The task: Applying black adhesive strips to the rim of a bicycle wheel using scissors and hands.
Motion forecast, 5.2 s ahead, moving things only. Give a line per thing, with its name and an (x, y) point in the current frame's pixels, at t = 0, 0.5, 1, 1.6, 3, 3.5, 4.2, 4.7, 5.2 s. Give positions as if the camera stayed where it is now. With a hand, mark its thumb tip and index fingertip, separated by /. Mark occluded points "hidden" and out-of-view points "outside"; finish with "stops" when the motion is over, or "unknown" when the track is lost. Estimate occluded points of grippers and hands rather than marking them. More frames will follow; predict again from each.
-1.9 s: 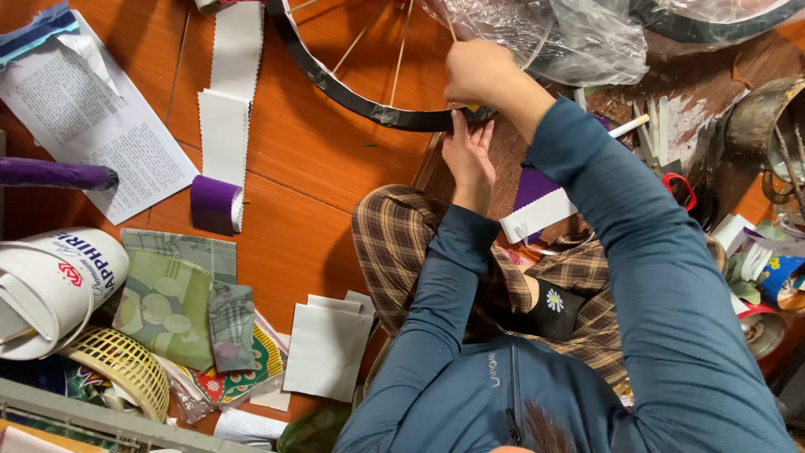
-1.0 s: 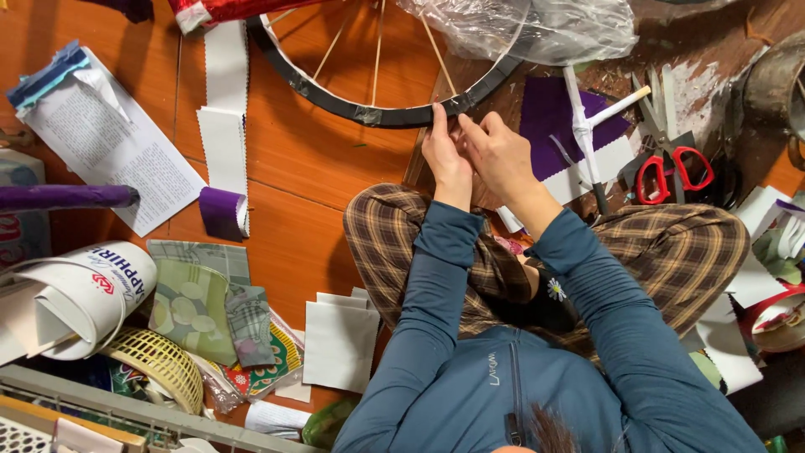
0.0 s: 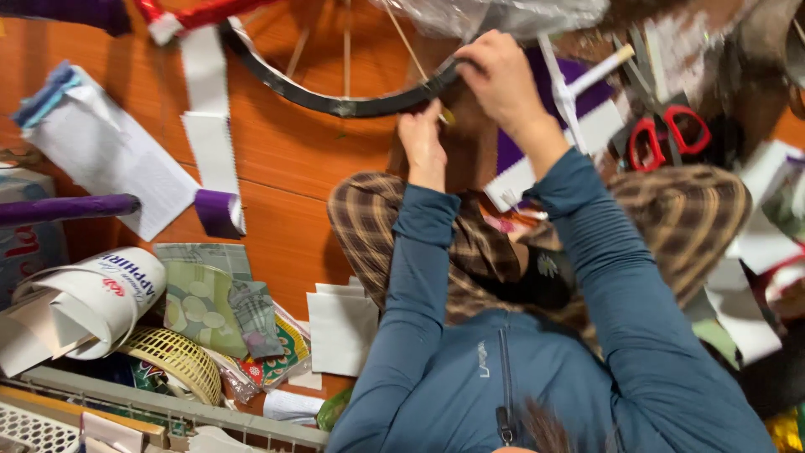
red model bicycle with black wheels: (352, 44) (350, 42) (328, 52) (328, 52) (328, 52) (329, 51) (320, 51) (312, 53) (426, 16)
small yellowish tape roll: (447, 117) (446, 125) (426, 128) (419, 125) (325, 176) (334, 158) (337, 153) (346, 155) (352, 199)
red-handled scissors: (662, 118) (645, 129) (662, 125) (506, 131) (593, 91) (582, 114) stops
white model handlebar with black grips: (565, 94) (565, 94) (565, 94) (565, 94) (565, 94) (565, 94) (565, 94) (565, 94) (495, 127)
left hand: (432, 102)/(429, 107) (428, 102)/(423, 105) (414, 103)/(417, 100) (418, 97)/(413, 96) (319, 157)/(321, 138) (324, 141)/(335, 124) (325, 138)/(339, 121) (328, 140)/(341, 122) (351, 167)/(335, 149)
right hand: (462, 68)/(458, 57) (665, 142)/(672, 116) (667, 142)/(682, 127) (498, 166)/(509, 131) (594, 110)/(600, 111) (399, 104)/(395, 80) (405, 112)/(393, 83) (414, 112)/(404, 95) (498, 182)/(510, 178)

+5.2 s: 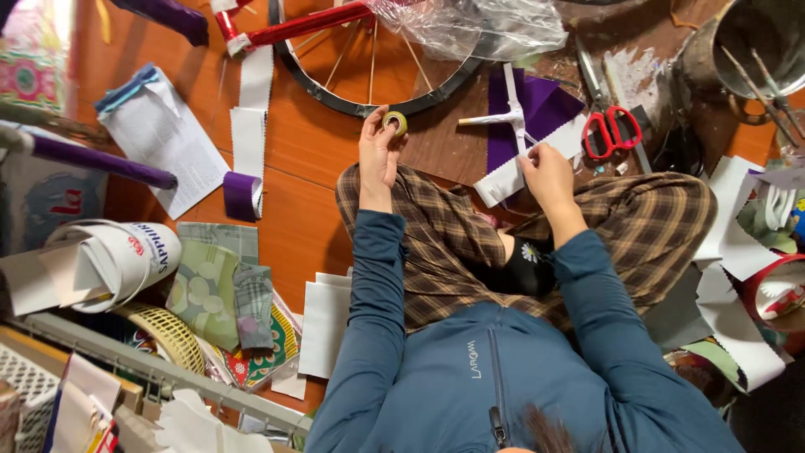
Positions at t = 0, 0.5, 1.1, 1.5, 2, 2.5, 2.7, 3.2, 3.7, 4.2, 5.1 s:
red model bicycle with black wheels: (384, 31) (384, 31) (384, 31) (384, 31) (384, 31) (384, 31) (384, 31) (384, 31) (384, 31) outside outside
clear plastic sheet: (484, 25) (484, 25) (484, 25) (484, 25) (484, 25) (484, 25) (484, 25) (484, 25) (484, 25) (484, 25) outside
small yellowish tape roll: (394, 123) (411, 152) (414, 165) (481, 226) (499, 216) (485, 211) (528, 208) (677, 178) (656, 147) stops
white model handlebar with black grips: (517, 117) (536, 100) (615, 113) (587, 112) stops
left hand: (394, 121)/(384, 106) (410, 147)/(413, 121) (430, 165)/(424, 146) (490, 209)/(494, 199) (486, 212)/(490, 191) (471, 204)/(469, 177) (468, 206)/(469, 187) (382, 158)/(383, 145) (310, 119)/(310, 128) (313, 94)/(316, 91) (308, 91)/(314, 89)
right hand: (519, 160)/(530, 158) (545, 147)/(552, 139) (592, 171)/(623, 147) (493, 217)/(487, 209) (504, 215)/(504, 208) (482, 217)/(484, 206) (526, 210)/(526, 197) (675, 174)/(680, 168) (565, 85)/(555, 86) outside outside

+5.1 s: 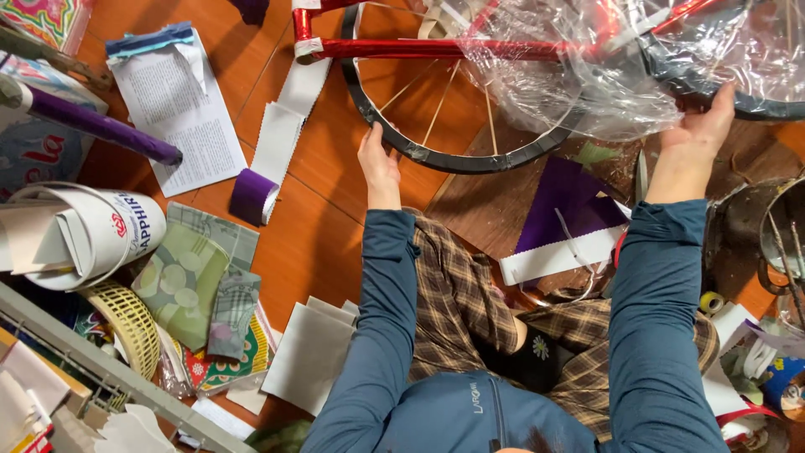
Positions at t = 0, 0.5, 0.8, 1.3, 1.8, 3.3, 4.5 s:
red model bicycle with black wheels: (553, 53) (563, 69) (535, 80) (527, 68) (494, 71) (479, 50) (555, 80)
clear plastic sheet: (604, 60) (598, 69) (594, 91) (586, 79) (586, 97) (534, 52) (667, 109)
left hand: (374, 126)/(379, 122) (383, 136)/(393, 140) (405, 141)/(408, 152) (408, 121)/(383, 130) (403, 124)/(380, 133) (407, 124)/(404, 131) (450, 160)/(454, 156)
right hand: (734, 83)/(714, 71) (741, 96)/(719, 80) (722, 108)/(724, 99) (524, 161)/(523, 166) (538, 149)/(540, 158) (557, 180)/(563, 168) (735, 242)/(747, 235)

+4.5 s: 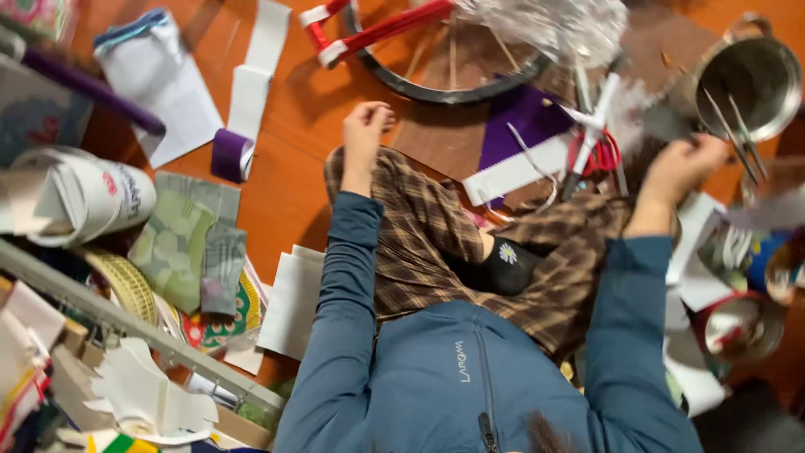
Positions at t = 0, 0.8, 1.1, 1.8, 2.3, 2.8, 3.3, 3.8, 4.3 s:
black adhesive strip: hidden (424, 123) (421, 117) (421, 113) (426, 103) (457, 173) (490, 220) (490, 207) (456, 223)
left hand: (384, 111)/(387, 107) (429, 119)/(420, 121) (420, 108)/(416, 123) (422, 95)/(416, 107) (424, 99)/(421, 94) (454, 161)/(455, 155) (480, 228)/(480, 236) (476, 254)/(468, 246) (454, 213)/(432, 172)
right hand: (689, 144)/(698, 134) (433, 98)/(436, 95) (433, 86)/(440, 88) (431, 82)/(439, 82) (445, 85)/(443, 74) (476, 157)/(474, 147) (506, 196)/(503, 200) (543, 203)/(530, 208) (462, 231)/(480, 212)

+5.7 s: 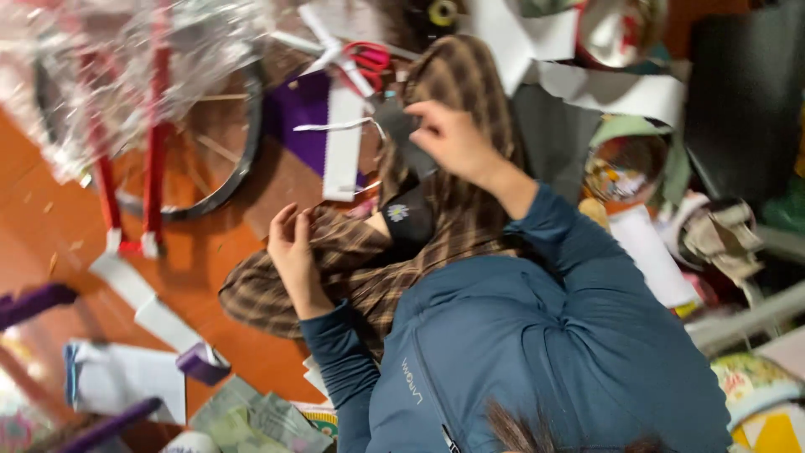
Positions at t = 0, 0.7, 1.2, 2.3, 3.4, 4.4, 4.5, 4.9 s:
red-handled scissors: (352, 59) (352, 59) (352, 59) (388, 61) (417, 55) (322, 238) (318, 238) (321, 252)
black adhesive strip: (402, 136) (412, 135) (371, 171) (267, 208) (266, 199) (265, 198) (266, 195) (267, 205)
left hand: (303, 214)/(293, 204) (411, 171)/(360, 144) (363, 191)/(355, 188) (254, 226)/(251, 223) (249, 212)/(235, 219) (258, 222)/(186, 208) (264, 223)/(195, 206) (262, 223)/(197, 212)
right hand: (415, 138)/(407, 113) (416, 143)/(425, 140) (375, 167)/(383, 167) (406, 64)/(406, 43) (471, 58)/(435, 22) (336, 253)/(320, 233) (331, 255)/(313, 234) (325, 270)/(305, 238)

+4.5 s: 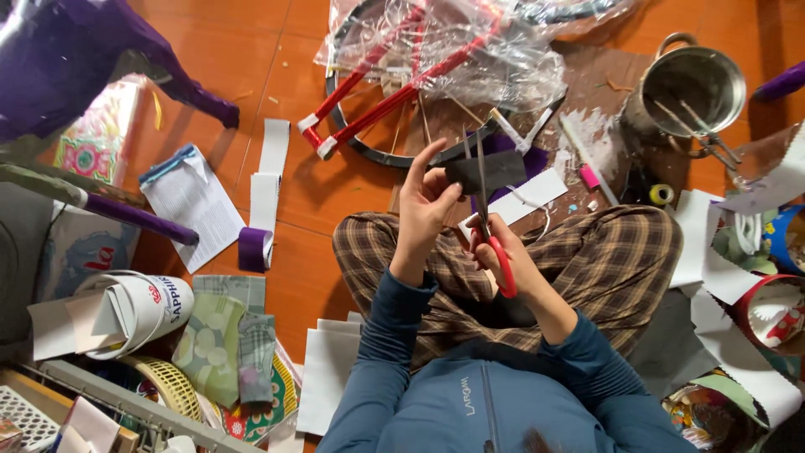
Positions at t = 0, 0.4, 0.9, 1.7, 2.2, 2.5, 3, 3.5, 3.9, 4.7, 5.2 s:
red-handled scissors: (488, 226) (488, 233) (491, 229) (502, 211) (514, 207) (516, 210) (523, 203) (562, 159) (613, 139) stops
black adhesive strip: (483, 171) (486, 176) (491, 173) (486, 156) (498, 156) (500, 161) (511, 168) (490, 168) (457, 192) (463, 219) (464, 215)
left hand: (462, 187)/(438, 140) (472, 184)/(443, 144) (481, 183)/(448, 152) (495, 165)/(465, 134) (509, 160)/(488, 123) (512, 154)/(500, 135) (524, 160)/(514, 148) (498, 156)/(492, 148) (454, 182)/(451, 176) (455, 215)/(437, 202) (457, 215)/(441, 204)
right hand: (474, 247)/(467, 225) (469, 252)/(465, 221) (479, 249)/(468, 218) (484, 221)/(483, 210) (496, 216)/(502, 204) (498, 223)/(496, 203) (504, 214)/(504, 201) (542, 165)/(549, 165) (552, 161)/(557, 144) (452, 235)/(463, 215) (461, 226)/(465, 214)

